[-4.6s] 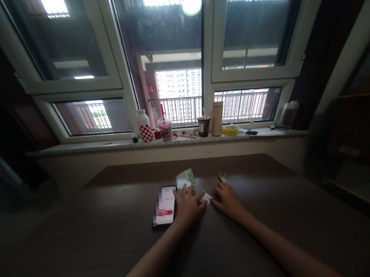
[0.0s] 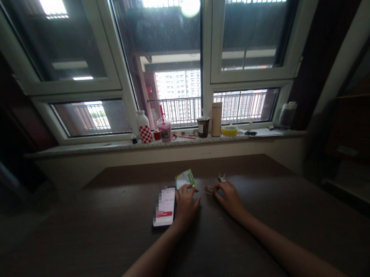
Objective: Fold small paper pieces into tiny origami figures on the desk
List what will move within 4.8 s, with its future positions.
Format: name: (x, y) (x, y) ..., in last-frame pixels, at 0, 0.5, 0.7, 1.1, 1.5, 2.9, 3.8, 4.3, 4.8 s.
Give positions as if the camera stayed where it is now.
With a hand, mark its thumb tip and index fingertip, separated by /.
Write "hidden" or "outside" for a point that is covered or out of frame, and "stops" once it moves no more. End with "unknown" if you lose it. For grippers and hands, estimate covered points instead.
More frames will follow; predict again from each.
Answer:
small folded white and green paper piece: (209, 190) (205, 195) (204, 196) stops
left hand: (197, 197)/(198, 192) (199, 199)/(202, 197) (200, 199)/(202, 198) (200, 200)/(203, 196) (204, 201)/(203, 198) (206, 201)/(203, 195) (205, 200)/(205, 194) (207, 202)/(205, 200) (205, 202)/(203, 202)
right hand: (215, 190)/(214, 191) (208, 203)/(207, 198) (207, 202)/(205, 199) (210, 198)/(206, 198) (209, 199)/(206, 197) (210, 199)/(213, 197) (207, 199)/(202, 197) stops

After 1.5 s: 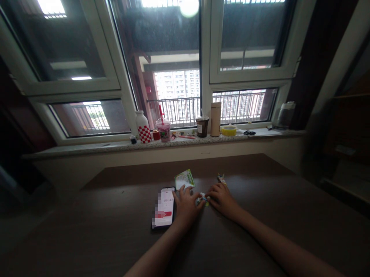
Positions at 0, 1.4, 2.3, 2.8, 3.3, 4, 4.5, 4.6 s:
right hand: (208, 199)/(205, 197) (209, 199)/(213, 197) (206, 199)/(202, 197) (207, 199)/(201, 197) (207, 199)/(202, 198) (210, 196)/(205, 193) (216, 199)/(207, 196) (215, 198)/(207, 196)

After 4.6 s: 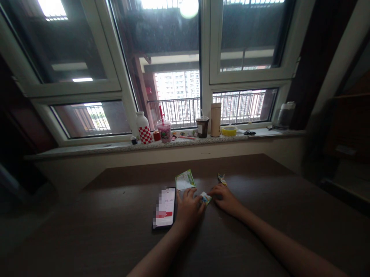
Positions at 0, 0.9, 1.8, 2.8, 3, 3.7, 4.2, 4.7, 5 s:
right hand: (216, 198)/(207, 196) (213, 199)/(208, 197) (209, 197)/(210, 197) stops

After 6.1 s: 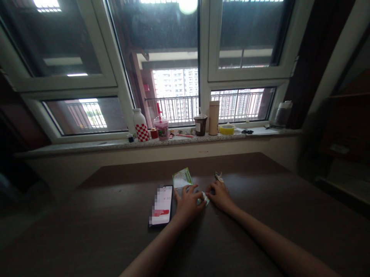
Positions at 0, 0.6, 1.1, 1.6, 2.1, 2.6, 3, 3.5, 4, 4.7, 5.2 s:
right hand: (208, 193)/(208, 192) (207, 193)/(209, 193) (208, 194)/(208, 194) (206, 196)/(208, 194) (207, 201)/(208, 194) (206, 204)/(208, 195) (206, 205)/(208, 195) (207, 200)/(208, 195) (207, 206)/(208, 195) (207, 200)/(208, 195) (206, 201)/(208, 195)

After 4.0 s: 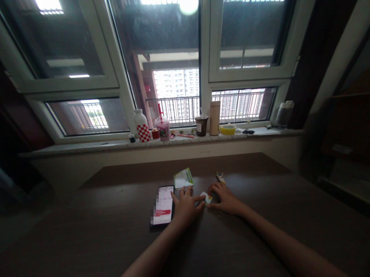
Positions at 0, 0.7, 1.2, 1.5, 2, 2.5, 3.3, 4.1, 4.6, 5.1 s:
right hand: (208, 206)/(209, 195) (208, 200)/(209, 195) (207, 201)/(210, 195) (208, 200)/(210, 196) (209, 197)/(209, 194) (208, 198)/(209, 196) (210, 191)/(209, 193) (208, 196)/(205, 194) stops

